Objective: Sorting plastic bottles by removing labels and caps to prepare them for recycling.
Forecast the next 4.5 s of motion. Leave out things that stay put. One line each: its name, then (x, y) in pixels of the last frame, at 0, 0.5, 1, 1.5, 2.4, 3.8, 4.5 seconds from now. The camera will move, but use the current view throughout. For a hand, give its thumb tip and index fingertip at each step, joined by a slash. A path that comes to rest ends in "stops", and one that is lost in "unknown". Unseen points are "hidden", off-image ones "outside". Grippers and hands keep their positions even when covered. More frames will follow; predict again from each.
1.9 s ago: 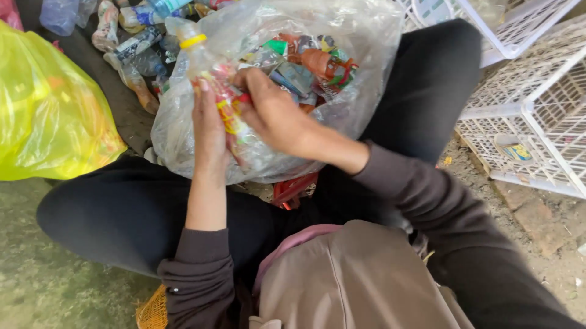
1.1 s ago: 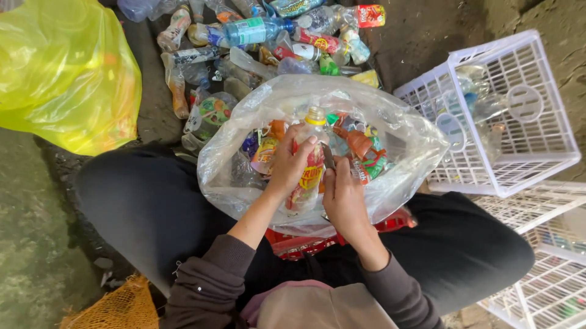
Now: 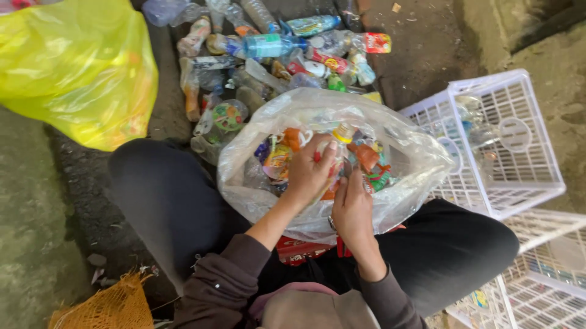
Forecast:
red utility knife: (347, 174) (338, 175) (341, 164) (344, 162) (335, 185) (280, 260) (360, 228)
left hand: (337, 145)/(337, 139) (329, 139)/(321, 148) (319, 134)/(314, 149) (316, 134)/(315, 148) (322, 136)/(317, 147) (323, 135)/(316, 144) (317, 133)/(316, 142)
right hand: (340, 179)/(344, 171) (331, 186)/(335, 187) (336, 171)/(338, 175) (336, 175)/(340, 178) (330, 190)/(333, 192) (264, 279)/(255, 263) (347, 214)/(348, 199)

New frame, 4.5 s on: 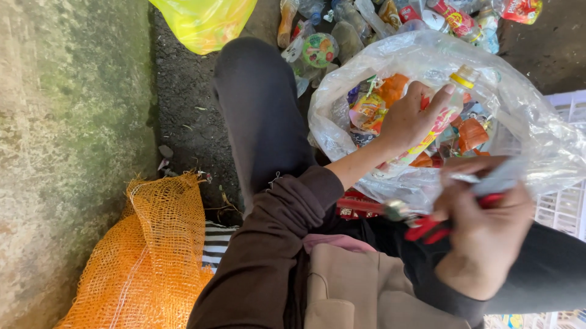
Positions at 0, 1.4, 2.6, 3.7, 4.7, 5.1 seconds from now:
clear plastic bottle with yellow neck ring: (434, 123) (420, 135) (439, 118) (431, 111) (432, 117) (428, 121)
red utility knife: (462, 208) (477, 204) (462, 170) (468, 162) (464, 165) (461, 164)
left hand: (447, 92)/(427, 106) (455, 111)/(437, 105) (429, 152)/(430, 110) (432, 138)/(424, 118) (434, 127)/(429, 113) (434, 153)/(420, 122)
right hand: (450, 189)/(463, 173) (456, 178)/(458, 186) (437, 156)/(440, 157) (446, 146)/(450, 148) (445, 152)/(448, 151) (441, 148)/(444, 148)

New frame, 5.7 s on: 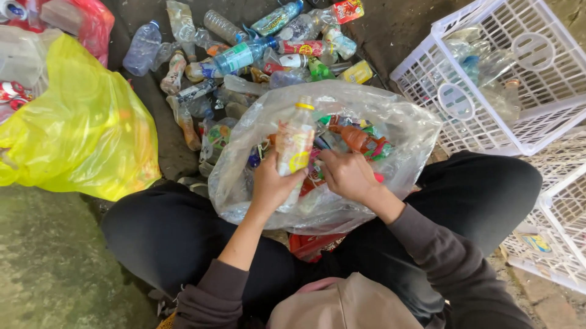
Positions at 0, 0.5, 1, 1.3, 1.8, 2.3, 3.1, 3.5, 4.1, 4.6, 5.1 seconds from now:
clear plastic bottle with yellow neck ring: (295, 150) (292, 154) (301, 150) (300, 150) (303, 150) (299, 149) (277, 138) (294, 144) (289, 144) (287, 141) (306, 148)
red utility knife: (348, 163) (341, 161) (348, 169) (351, 164) (348, 167) (352, 165) (339, 158) (344, 161) (353, 161) (355, 162) (340, 174)
left hand: (310, 173)/(293, 156) (304, 175)/(278, 153) (314, 182)/(290, 150) (303, 181)/(284, 153) (317, 180)/(292, 153) (303, 183)/(284, 148) (294, 171)/(269, 146) (311, 171)/(299, 157) (305, 181)/(288, 154) (303, 179)/(289, 155) (314, 178)/(295, 147)
right hand: (324, 166)/(327, 161) (333, 161)/(337, 160) (323, 166)/(327, 165) (323, 168)/(328, 166) (326, 166)/(328, 163) (324, 166)/(329, 166) (330, 159)/(337, 157) (324, 157)/(329, 154) (336, 160)/(338, 154) (338, 162)/(341, 164) (323, 149)/(326, 143)

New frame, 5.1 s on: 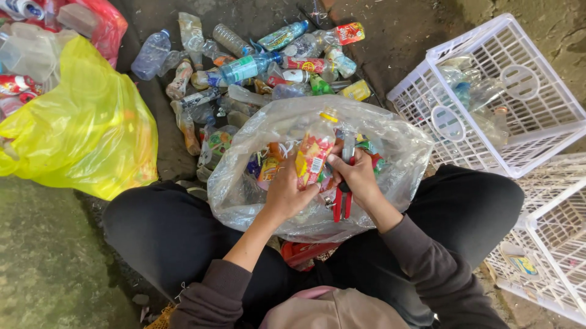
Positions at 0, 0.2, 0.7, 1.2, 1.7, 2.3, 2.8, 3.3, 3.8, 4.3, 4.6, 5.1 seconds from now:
clear plastic bottle with yellow neck ring: (313, 155) (321, 155) (307, 154) (282, 141) (284, 149) (286, 150) (282, 146) (283, 151) (286, 153) (297, 150) (289, 150) (283, 145)
red utility knife: (344, 183) (345, 184) (357, 177) (387, 172) (338, 201) (314, 210) (311, 213) (321, 216) (341, 195) (339, 201) (340, 200) (350, 187)
red and yellow label piece with barcode: (313, 155) (321, 155) (321, 153) (354, 157) (347, 165) (340, 175) stops
red, yellow and white label strip: hidden hidden hidden (282, 155) (288, 171) (289, 176) (286, 170) (288, 171) (289, 172) (293, 169) (288, 169) (286, 169)
left hand: (320, 185)/(302, 154) (324, 185)/(310, 156) (298, 181)/(284, 150) (298, 162)/(281, 150) (289, 150)/(292, 144) (286, 151)/(289, 145) (281, 150)/(285, 145) (281, 151)/(283, 147) (282, 149)/(285, 157) (290, 157)/(284, 147) (291, 155)/(278, 144) (269, 151)/(273, 141)
right hand: (330, 157)/(332, 152) (336, 156)/(341, 157) (343, 154)/(348, 151) (364, 159)/(368, 154) (325, 168)/(322, 174) (296, 180)/(302, 182) (296, 190)/(301, 194) (300, 193)/(305, 195) (314, 188)/(316, 187) (309, 189)/(311, 191) (310, 188)/(311, 192) (322, 178)/(327, 179)

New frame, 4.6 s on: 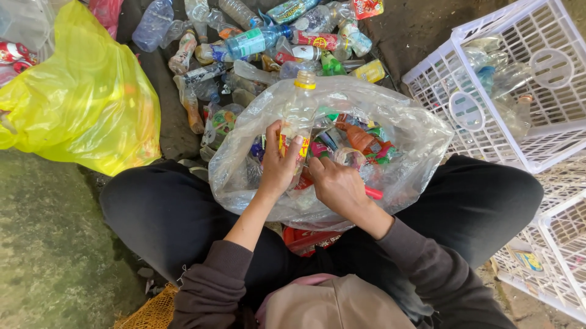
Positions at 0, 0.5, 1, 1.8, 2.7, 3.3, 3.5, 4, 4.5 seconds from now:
clear plastic bottle with yellow neck ring: (298, 128) (292, 123) (291, 126) (292, 129) (290, 133) (296, 136) (296, 128) (298, 123) (314, 126)
red utility knife: (348, 184) (360, 170) (343, 183) (331, 196) (350, 183) (359, 182) (353, 182) (343, 185) (361, 179)
red, yellow and white label strip: (296, 148) (294, 149) (297, 146) (296, 153) (309, 139) (321, 140) (316, 139) (306, 141) (317, 140)
left hand: (300, 134)/(286, 121) (277, 128)/(281, 118) (285, 135)/(297, 131) (297, 142)/(286, 127) (328, 159)/(297, 128) (324, 153)/(298, 136) (319, 147)/(293, 133) (319, 154)/(292, 126) (322, 160)/(311, 131)
right hand: (318, 169)/(318, 174) (330, 160)/(336, 160) (309, 174)/(306, 144) (323, 156)/(310, 134) (344, 144)/(334, 125) (353, 139)/(343, 125) (351, 144)/(341, 126) (334, 152)/(322, 138) (354, 136)/(345, 125)

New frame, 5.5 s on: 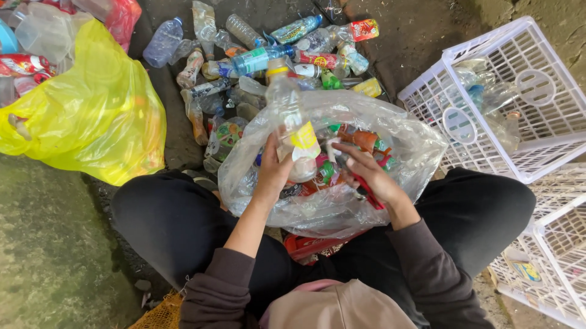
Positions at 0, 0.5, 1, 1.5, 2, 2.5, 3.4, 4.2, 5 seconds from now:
clear plastic bottle with yellow neck ring: (290, 121) (294, 137) (288, 143) (278, 136) (284, 135) (285, 134) (273, 131) (273, 125) (271, 133)
red utility knife: (361, 185) (344, 197) (367, 188) (360, 192) (317, 186) (317, 180) (320, 189) (324, 183) (316, 184)
red, yellow and white label strip: (304, 143) (334, 157) (344, 151) (349, 156) (354, 162) stops
left hand: (301, 151)/(286, 127) (316, 154)/(284, 134) (312, 153)/(288, 137) (297, 136)/(274, 121) (305, 135)/(274, 123) (302, 135)/(271, 123) (292, 128)/(265, 120) (293, 127)/(260, 118) (284, 126)/(257, 122)
right hand: (349, 159)/(335, 143) (328, 163)/(327, 178) (355, 153)/(347, 133) (359, 154)/(345, 164) (314, 184)/(316, 185) (314, 180)/(317, 182) (314, 180)/(313, 186) (319, 184)/(313, 172) (310, 183)/(304, 160)

